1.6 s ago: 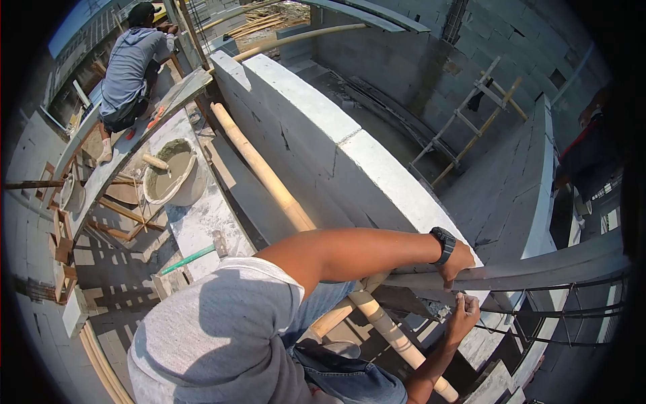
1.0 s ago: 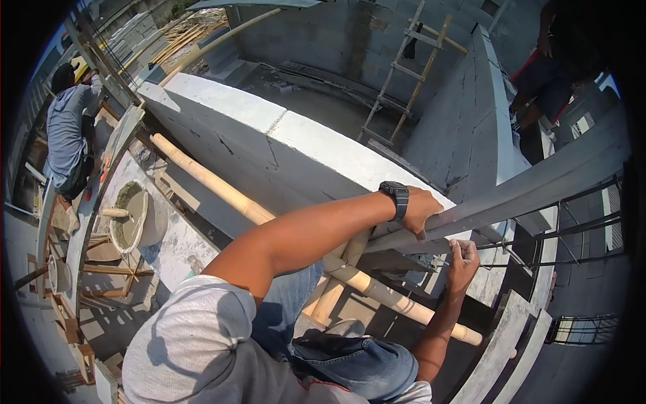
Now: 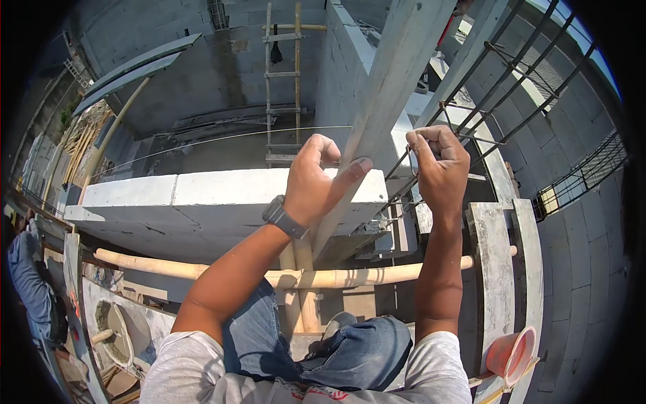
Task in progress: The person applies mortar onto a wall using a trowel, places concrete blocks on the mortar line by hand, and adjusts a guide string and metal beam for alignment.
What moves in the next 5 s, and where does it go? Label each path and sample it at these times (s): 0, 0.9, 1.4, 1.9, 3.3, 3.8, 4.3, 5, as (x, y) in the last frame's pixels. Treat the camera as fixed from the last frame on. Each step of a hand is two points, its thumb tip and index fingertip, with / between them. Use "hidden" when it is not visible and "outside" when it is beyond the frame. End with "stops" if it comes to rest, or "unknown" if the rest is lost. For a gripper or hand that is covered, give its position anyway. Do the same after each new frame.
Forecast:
thin guide string with nail: (338, 127) (312, 146) (311, 155) (311, 158) (323, 126) (340, 149) stops
left hand: (363, 168)/(338, 156) (360, 164)/(359, 140) (358, 177)/(356, 154) (342, 182)/(337, 159) (320, 112)/(312, 109) (338, 163)/(334, 155) (340, 177)/(338, 162) (336, 156)/(344, 147)
right hand: (414, 135)/(415, 139) (407, 165)/(410, 168) (409, 186)/(411, 188) (313, 202)/(317, 197) (331, 125)/(333, 132) (386, 142)/(379, 145) (384, 166)/(380, 165) (391, 164)/(390, 161)

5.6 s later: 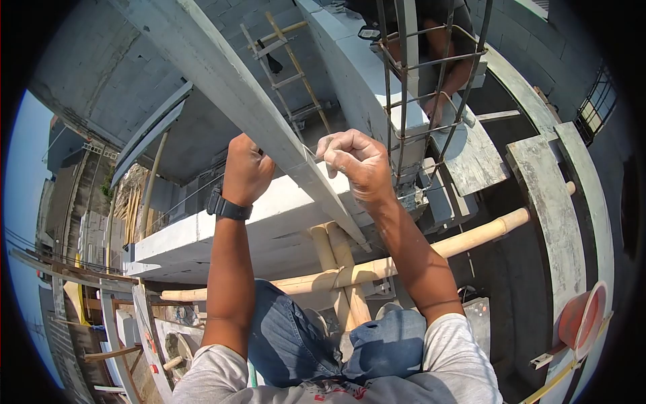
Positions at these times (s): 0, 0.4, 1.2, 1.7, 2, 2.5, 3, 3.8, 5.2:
white mortar bucket: (182, 357) (182, 357) (182, 357) (182, 357) (182, 357) (182, 357) (182, 357) (182, 357) (212, 356)
wooden-handled trowel: (175, 363) (175, 363) (175, 363) (175, 363) (175, 363) (175, 363) (175, 363) (175, 363) (192, 364)
thin guide string with nail: (306, 149) (305, 149) (305, 155) (307, 156) (308, 163) (290, 155) stops
left hand: (280, 146)/(284, 141) (295, 137)/(297, 131) (274, 157)/(282, 149) (279, 179)/(279, 157) (280, 183)/(273, 155) (258, 197)/(206, 143) (167, 280)/(170, 266) outside (209, 382)/(214, 384)
right hand: (330, 155)/(329, 155) (327, 160)/(326, 162) (327, 158)/(325, 158) (338, 145)/(333, 142) (341, 151)/(331, 137) (355, 144)/(335, 124) (409, 324)/(419, 330) (254, 344)/(267, 342) (174, 337)/(179, 338)

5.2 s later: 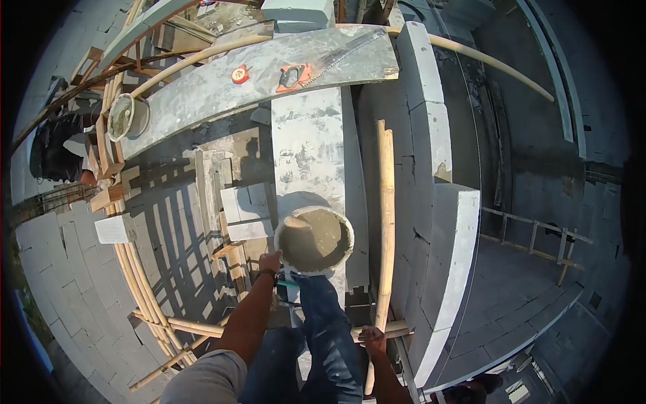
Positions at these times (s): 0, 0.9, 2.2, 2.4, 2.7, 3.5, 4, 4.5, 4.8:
white mortar bucket: (314, 239) (316, 130) (311, 111) stops
wooden-handled trowel: (298, 223) (289, 137) (301, 82) stops
curved sickle: (318, 313) (318, 313) (318, 313) (324, 314) (322, 313) (322, 306) (354, 259) (319, 95) (261, 60)
green-handled hammer: (287, 286) (287, 286) (287, 286) (287, 286) (287, 286) (311, 294) (337, 256) (306, 184) (278, 115)
left hand: (285, 260)/(279, 251) (297, 126)/(289, 139) (334, 292)/(338, 281) (324, 308)/(326, 299) (320, 297)/(320, 287) (332, 265)/(331, 253) (333, 241)/(320, 238) (322, 125)/(322, 138) (272, 71)/(275, 82)
right hand: (364, 328)/(362, 331) (388, 320)/(382, 324) (304, 309)/(300, 311) (303, 308)/(304, 315) (306, 308)/(301, 312) (299, 299)/(301, 300) (321, 276)/(325, 284) (274, 135)/(307, 143) (260, 99)/(283, 104)

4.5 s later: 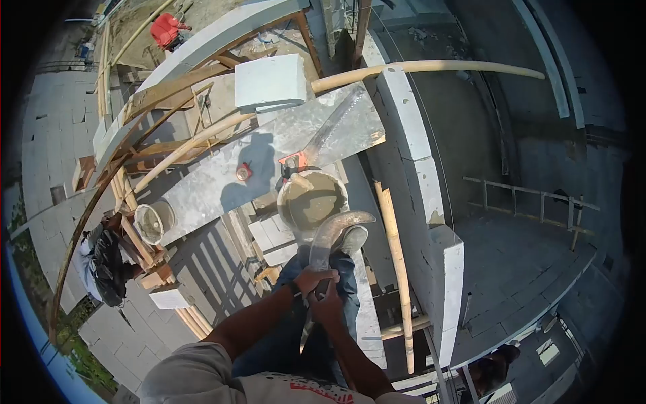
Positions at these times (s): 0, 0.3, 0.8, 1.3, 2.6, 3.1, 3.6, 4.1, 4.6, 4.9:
curved sickle: (325, 240) (268, 216) (229, 165) (211, 184) stops
green-handled hammer: (331, 285) (305, 267) (275, 167) (246, 207) (254, 194) stops
orange-handled hand saw: (318, 139) (318, 139) (318, 139) (318, 139) (318, 139) (315, 143) (261, 157) (189, 205) (199, 205) (191, 195)
left hand: (333, 272)/(335, 275) (284, 229)/(290, 235) (236, 161)/(244, 162) (217, 190)/(227, 193) (275, 216)/(271, 216) (291, 176)/(284, 162) (251, 212)/(247, 210) (204, 233)/(203, 236) (213, 224)/(207, 223) (265, 234)/(258, 228)
right hand: (308, 293)/(327, 281) (293, 282)/(304, 265) (341, 265)/(347, 263) (322, 232)/(327, 234) (292, 234)/(304, 230) (292, 246)/(299, 237) (300, 238)/(308, 234) (304, 235)/(312, 233) (294, 251)/(305, 246) (288, 237)/(298, 234)

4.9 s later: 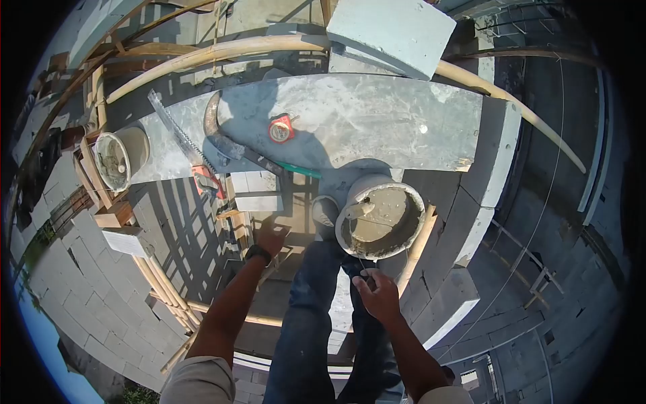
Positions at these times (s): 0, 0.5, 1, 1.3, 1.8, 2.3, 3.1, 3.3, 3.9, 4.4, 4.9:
white mortar bucket: (381, 217) (381, 217) (381, 217) (381, 217) (381, 217) (381, 217) (367, 214) (391, 228) (397, 292) (382, 276) (383, 270)
wooden-handled trowel: (359, 210) (359, 210) (359, 210) (359, 210) (359, 210) (359, 210) (343, 203) (372, 220) (391, 283) (376, 269) hidden
white concrete block: (391, 32) (391, 32) (391, 32) (389, 27) (390, 30) (459, 142) (468, 149) stops
left hand: (287, 229)/(276, 214) (327, 243)/(318, 223) (363, 149)/(340, 121) (362, 31)/(316, 24) (364, 9)/(345, 16) (467, 118)/(451, 87) (378, 190)/(368, 160) (390, 219)/(380, 192) (425, 243)/(424, 228) (385, 13)/(384, 10) (352, 45)/(343, 28)
right hand: (355, 281)/(365, 276) (364, 288)/(375, 276) (398, 256)/(400, 244) (452, 134)/(447, 136) (435, 38)/(443, 57) (481, 189)/(465, 177) (328, 267)/(338, 261) (364, 295)/(371, 293) (384, 340)/(381, 341) (373, 313)/(372, 313) (396, 291)/(396, 296)

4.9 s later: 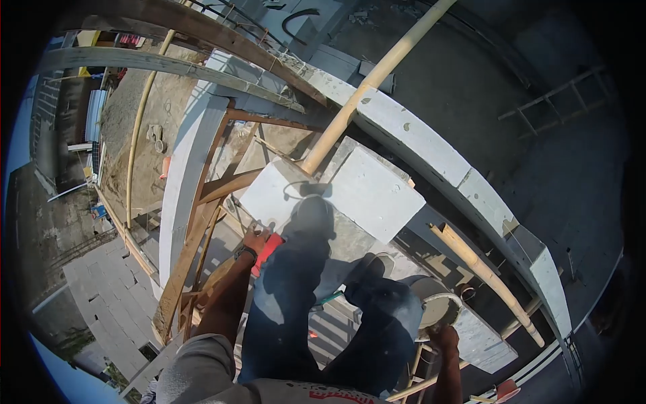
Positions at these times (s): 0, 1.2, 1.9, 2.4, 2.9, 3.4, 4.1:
wooden-handled trowel: hidden hidden (420, 310) (413, 333) (417, 288) (419, 300) (418, 278)
left hand: (267, 229)/(256, 225) (258, 179)/(238, 171) (424, 216)/(441, 207) (443, 231)/(456, 219) (437, 215)/(445, 202) (423, 191)/(431, 178) (416, 182)/(423, 168)
right hand: (429, 330)/(439, 329) (350, 169)/(356, 159) (419, 315)/(417, 324) (414, 346)/(414, 347) (420, 285)/(416, 285) (411, 294)/(411, 292) (419, 282)/(410, 279)

